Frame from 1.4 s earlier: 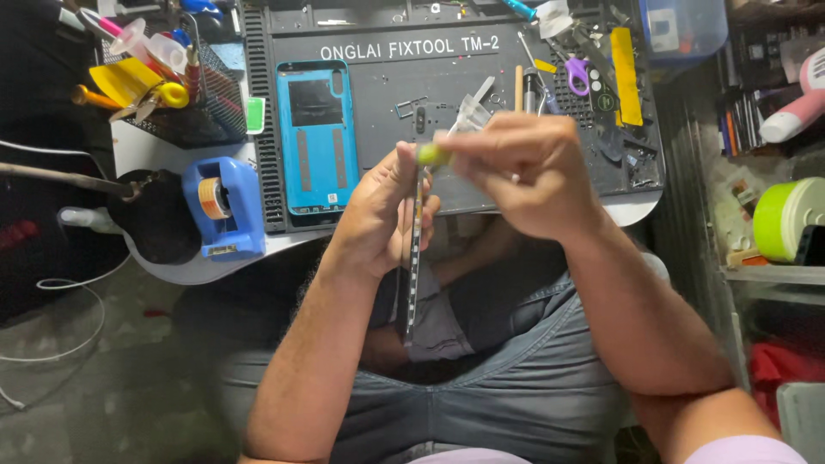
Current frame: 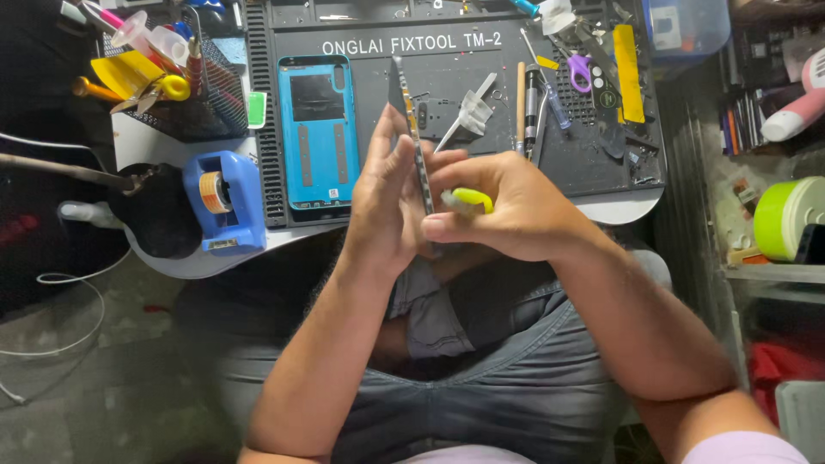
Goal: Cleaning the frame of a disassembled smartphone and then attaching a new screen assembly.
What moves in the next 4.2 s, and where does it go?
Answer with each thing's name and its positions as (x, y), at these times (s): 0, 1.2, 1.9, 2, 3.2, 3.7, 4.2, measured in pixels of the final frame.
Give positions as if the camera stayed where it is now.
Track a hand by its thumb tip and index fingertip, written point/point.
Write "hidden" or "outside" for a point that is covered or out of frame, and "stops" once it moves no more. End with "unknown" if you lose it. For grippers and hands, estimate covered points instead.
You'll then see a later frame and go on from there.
disassembled smartphone: (412, 139) (409, 159) (416, 157) (409, 155) (354, 187) (350, 180) (380, 162)
yellow-green toothbrush: (472, 200) (475, 203) (493, 167) (482, 201) (518, 116) (464, 177) (464, 177)
left hand: (401, 143)/(392, 113) (403, 141)/(407, 111) (409, 137)/(416, 116) (400, 133)/(411, 131) (312, 177)/(387, 103) (304, 161)/(352, 106) (337, 139)/(381, 101)
right hand: (416, 226)/(407, 190) (450, 219)/(442, 213) (450, 172)/(443, 154) (447, 221)/(432, 203) (498, 114)/(488, 103) (443, 148)/(430, 145) (481, 79)/(471, 73)

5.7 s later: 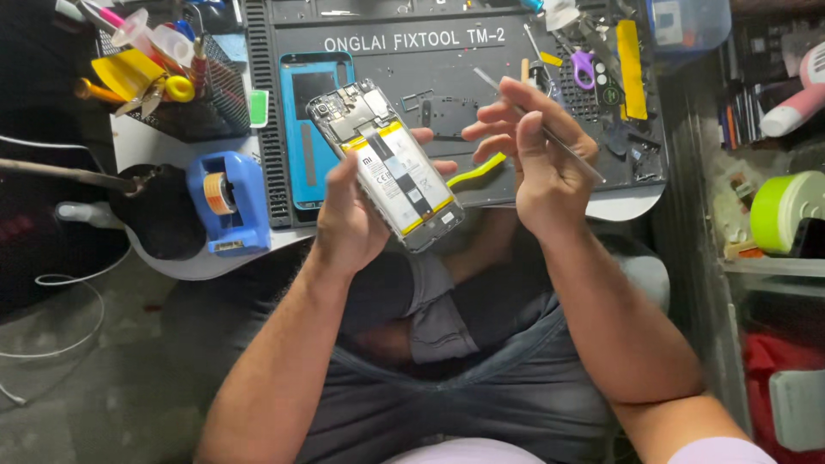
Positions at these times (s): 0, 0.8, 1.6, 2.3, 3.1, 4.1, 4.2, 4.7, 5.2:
disassembled smartphone: (385, 165) (371, 155) (372, 150) (371, 152) (382, 159) (388, 157) (390, 156) (388, 156) (395, 161)
thin metal scraper tool: (541, 128) (546, 139) (552, 134) (534, 149) (554, 168) (535, 219) (541, 219) (531, 229) (494, 235)
left hand: (355, 151)/(430, 135) (403, 193)/(397, 116) (420, 203)/(404, 123) (419, 204)/(406, 129) (413, 186)/(418, 158) (403, 173)/(383, 127) (405, 171)/(382, 129) (401, 171)/(381, 125) (412, 185)/(386, 119)
right hand: (530, 120)/(501, 88) (509, 133)/(504, 100) (493, 153)/(480, 159) (478, 164)/(469, 172) (494, 170)/(479, 167) (475, 198)/(465, 194) (481, 197)/(470, 190) (474, 206)/(468, 198) (451, 195)/(445, 184)

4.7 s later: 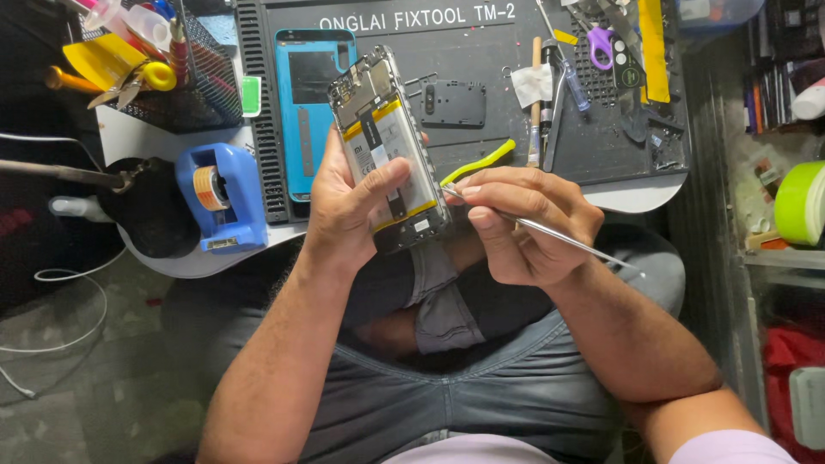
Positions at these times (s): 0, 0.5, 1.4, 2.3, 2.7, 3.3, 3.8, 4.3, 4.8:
disassembled smartphone: (388, 148) (395, 154) (400, 162) (399, 164) (397, 164) (397, 168) (402, 173) (414, 187) (420, 191)
yellow-green toothbrush: (481, 162) (481, 162) (481, 162) (477, 165) (489, 127) (451, 200) (449, 230) (472, 173) (508, 136)
thin metal scraper tool: (544, 229) (503, 234) (558, 156) (489, 102) stops
left hand: (402, 166)/(381, 115) (414, 180)/(386, 108) (419, 188)/(396, 107) (389, 185)/(393, 109) (379, 184)/(393, 110) (413, 191)/(395, 109) (415, 196)/(389, 98) (430, 224)/(404, 103) (435, 216)/(419, 114)
right hand: (482, 205)/(474, 196) (456, 192)/(450, 180) (523, 150)/(500, 142) (473, 167)/(468, 150) (503, 123)/(497, 123) (468, 194)/(453, 191) (450, 224)/(444, 225) (464, 173)/(463, 175) (499, 133)/(496, 129)

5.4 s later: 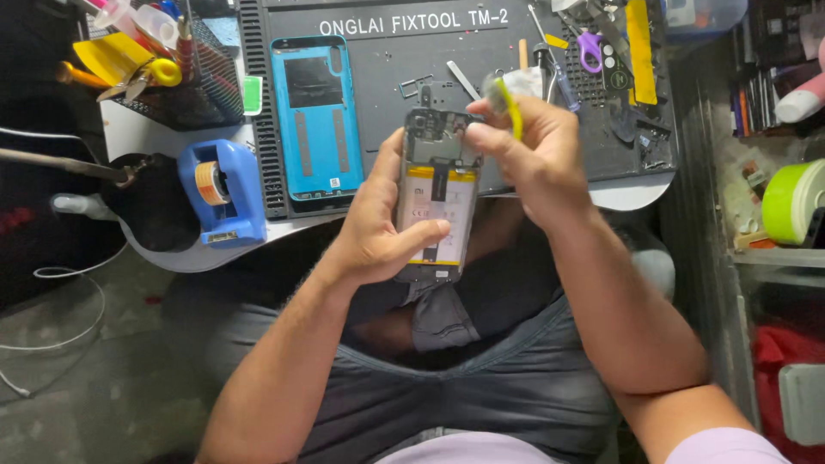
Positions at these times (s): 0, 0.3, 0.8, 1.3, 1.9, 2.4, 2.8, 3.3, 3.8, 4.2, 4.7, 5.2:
disassembled smartphone: (438, 196) (448, 200) (451, 201) (455, 204) (439, 234) (408, 239) (408, 233) (400, 227) (401, 224) (402, 225) (399, 222) (397, 218)
yellow-green toothbrush: (513, 113) (502, 124) (503, 118) (512, 113) (480, 150) (463, 183) (437, 189) (425, 242) (418, 267) (418, 243) (416, 218) (410, 293)
left hand: (445, 222)/(423, 125) (452, 229)/(431, 130) (450, 234)/(434, 133) (453, 237)/(440, 130) (421, 207)/(435, 133) (401, 185)/(408, 139) (400, 176)/(412, 138) (388, 167)/(396, 131) (387, 161)/(392, 129) (387, 161)/(395, 132) (385, 157)/(394, 128) (384, 155)/(395, 126)
right hand: (474, 130)/(472, 111) (449, 150)/(462, 145) (455, 155)/(462, 140) (466, 141)/(468, 141) (437, 173)/(431, 137) (471, 184)/(452, 164) (445, 188)/(431, 183) (441, 233)/(425, 231) (427, 257)/(413, 261) (438, 237)/(420, 239) (434, 214)/(417, 215) (414, 282)/(407, 291)

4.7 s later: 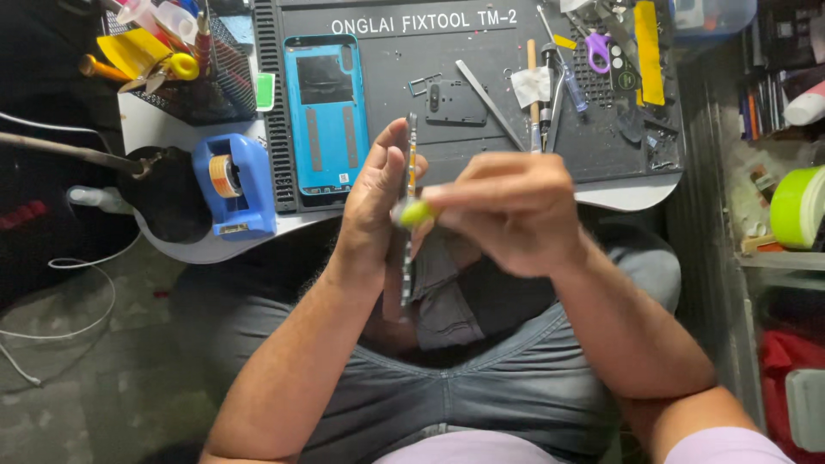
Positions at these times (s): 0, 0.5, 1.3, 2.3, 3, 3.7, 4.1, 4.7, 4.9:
disassembled smartphone: (406, 217) (404, 213) (382, 194) (394, 156) (375, 156) (375, 156) (401, 147) (410, 147) (410, 144)
yellow-green toothbrush: (423, 211) (415, 288) (429, 304) (485, 203) (546, 108) (460, 213) (543, 103) (537, 66) (545, 80)
left hand: (393, 153)/(401, 125) (392, 151)/(403, 123) (359, 122)/(375, 93) (363, 133)/(380, 146) (318, 147)/(340, 109) (334, 162)/(326, 104) (359, 148)/(401, 88) (409, 147)/(410, 90) (415, 144)/(424, 94)
right hand: (441, 207)/(424, 207) (421, 274)/(414, 282) (442, 281)/(438, 285) (508, 201)/(498, 171) (533, 102)/(531, 77) (461, 206)/(458, 187) (530, 111)/(525, 76) (513, 89)/(529, 73) (522, 86)/(530, 75)

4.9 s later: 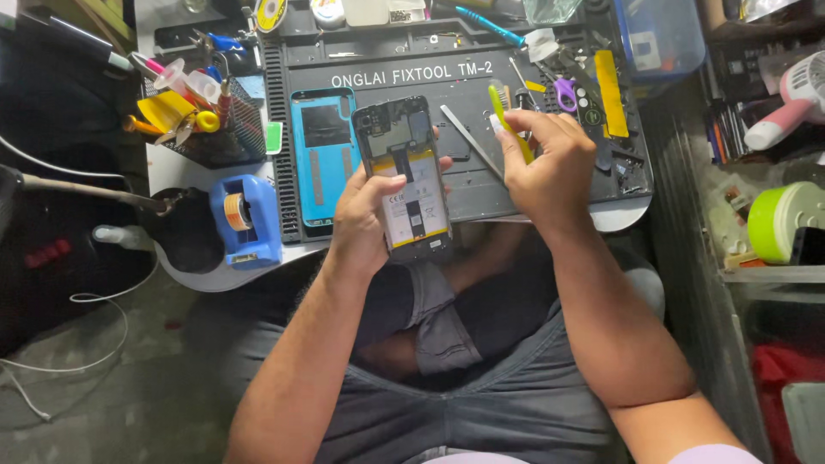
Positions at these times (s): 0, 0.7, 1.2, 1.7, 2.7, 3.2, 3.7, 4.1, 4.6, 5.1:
disassembled smartphone: (404, 179) (421, 189) (429, 200) (432, 206) (416, 179) (418, 211) (426, 214) stops
yellow-green toothbrush: (509, 125) (499, 134) stops
left hand: (407, 179)/(414, 137) (420, 160)/(413, 149) (433, 173)/(422, 159) (441, 183)/(425, 168) (383, 167)/(393, 146) (395, 153)/(378, 139) (426, 159)/(395, 143) stops
right hand: (500, 127)/(505, 118) (488, 131)/(491, 129) (442, 172)/(437, 159) (443, 180)/(441, 170) (428, 250)/(429, 154) (442, 258)/(442, 210) (450, 199)/(443, 202) (444, 202)/(446, 209) stops

